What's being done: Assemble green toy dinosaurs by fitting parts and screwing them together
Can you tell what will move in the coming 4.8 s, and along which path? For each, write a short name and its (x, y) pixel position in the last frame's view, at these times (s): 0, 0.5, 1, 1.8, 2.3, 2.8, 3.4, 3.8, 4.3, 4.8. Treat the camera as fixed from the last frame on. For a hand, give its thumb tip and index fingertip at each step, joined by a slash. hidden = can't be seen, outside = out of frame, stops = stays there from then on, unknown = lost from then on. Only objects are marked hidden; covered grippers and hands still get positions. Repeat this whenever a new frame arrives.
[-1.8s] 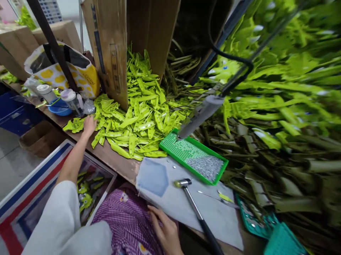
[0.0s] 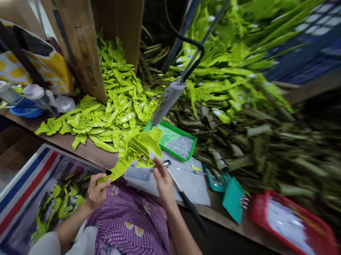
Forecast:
lime green dinosaur shell half with hollow interior: (135, 148) (157, 161) (161, 168) (156, 164) (162, 165) (153, 158) (155, 157) (167, 165) (153, 158) (154, 158)
long dark olive plastic lever: hidden hidden (186, 76) (186, 76) (186, 76) (186, 76) (257, 54) (172, 162) (131, 154) (130, 152)
left hand: (106, 179)/(110, 179) (118, 175)/(125, 175) (149, 184)/(152, 169) (152, 203)/(163, 203) (155, 165)/(156, 153) (208, 105)/(212, 92) (217, 87)/(220, 71) (136, 165)/(153, 158) (114, 150)/(124, 146) (114, 146)/(123, 142)
right hand: (151, 168)/(150, 159) (164, 170)/(168, 172) (160, 190)/(146, 191) (155, 174)/(152, 165) (158, 174)/(159, 162) (156, 168)/(154, 156) (155, 167)/(154, 155) (219, 190)/(216, 181) (154, 170)/(152, 159) (150, 171)/(149, 159)

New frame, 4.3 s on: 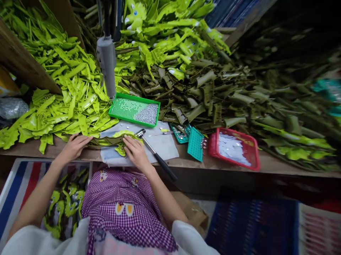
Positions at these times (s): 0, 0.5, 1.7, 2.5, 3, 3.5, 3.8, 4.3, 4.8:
long dark olive plastic lever: (101, 142) (100, 141) (88, 138) (95, 139) (97, 139) (94, 139) (95, 138) (93, 138) (96, 138)
left hand: (84, 145)/(93, 138) (81, 141)/(90, 134) (116, 140)/(115, 136) (102, 154)/(102, 150) (123, 154)/(126, 150) (118, 146)/(115, 144) (115, 145)/(110, 145) (122, 145)/(122, 144) (119, 151)/(120, 148)
right hand: (125, 149)/(121, 140) (123, 152)/(120, 141) (126, 149)/(123, 138) (135, 154)/(132, 145) (129, 152)/(128, 152) (117, 153)/(121, 144) (116, 152)/(116, 148) (123, 147)/(123, 147) (124, 146)/(125, 148)

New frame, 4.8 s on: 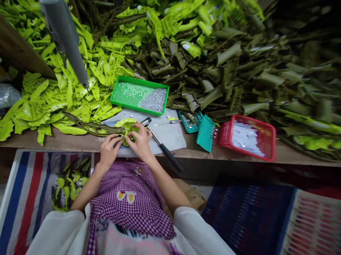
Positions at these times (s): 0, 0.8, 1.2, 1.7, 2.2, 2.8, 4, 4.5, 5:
long dark olive plastic lever: (95, 128) (95, 128) (96, 129) (95, 130) (95, 129) (95, 129) (89, 127) (83, 126) (83, 126)
lime green dinosaur shell half with blue eye: hidden hidden hidden hidden hidden hidden hidden (161, 2) outside
left hand: (121, 141)/(122, 138) (123, 143)/(125, 140) (123, 143)/(125, 139) (124, 143)/(125, 139) (123, 142)/(124, 139) (123, 142)/(124, 139) (124, 134)/(125, 135) (158, 67)/(160, 64) (151, 25)/(153, 28)
right hand: (126, 136)/(127, 138) (133, 121)/(133, 122) (129, 139)/(127, 139) (129, 141)/(128, 139) (129, 143)/(128, 144) (130, 140)/(130, 144) (124, 152)/(124, 137) stops

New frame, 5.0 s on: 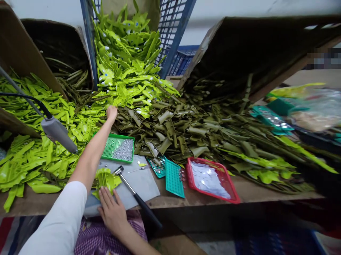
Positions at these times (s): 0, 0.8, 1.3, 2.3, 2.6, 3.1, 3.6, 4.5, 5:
lime green dinosaur shell half with blue eye: (120, 94) (94, 186) (95, 190) (96, 192) (96, 190) (98, 187) (98, 186) stops
left hand: (114, 107)/(117, 108) (65, 192)/(73, 184) (84, 192)/(88, 184) (87, 195)/(90, 187) (88, 192)/(90, 185) (89, 189)/(91, 182) (89, 190)/(92, 182) (85, 191)/(87, 183) (105, 200)/(102, 191)
right hand: (98, 209)/(99, 192) (100, 209)/(100, 193) (101, 210)/(103, 196) (102, 210)/(105, 199) (101, 210)/(104, 198) (102, 210)/(105, 195) (107, 217)/(104, 202) (106, 186)/(101, 175) (105, 186)/(101, 174)

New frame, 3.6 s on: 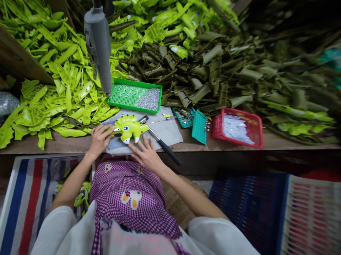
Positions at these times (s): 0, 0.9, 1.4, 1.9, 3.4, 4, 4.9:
grey electric screwdriver: (99, 48) (99, 48) (99, 48) (99, 48) hidden (117, 53) (83, 100)
left hand: (113, 135)/(115, 129) (110, 136)/(112, 128) (130, 143)/(128, 135) (130, 140)/(127, 137) (101, 134)/(97, 131) (101, 132)/(97, 129) (101, 133)/(98, 133)
right hand: (132, 156)/(128, 145) (130, 132)/(125, 122) (130, 132)/(125, 121) (125, 129)/(120, 118) unknown

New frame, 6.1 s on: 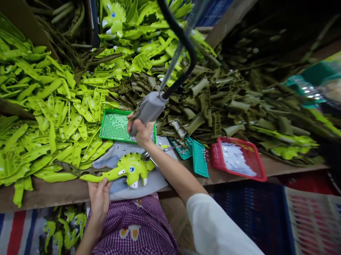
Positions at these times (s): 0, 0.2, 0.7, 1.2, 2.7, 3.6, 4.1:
grey electric screwdriver: (148, 111) (146, 111) (140, 113) (177, 112) (130, 111) (170, 106) (188, 144)
right hand: (132, 120)/(129, 121) (134, 119)/(129, 118) (129, 121)/(123, 121) (156, 131)/(136, 119) (119, 119)/(115, 121) (152, 125)/(136, 119) (168, 162)/(150, 148)

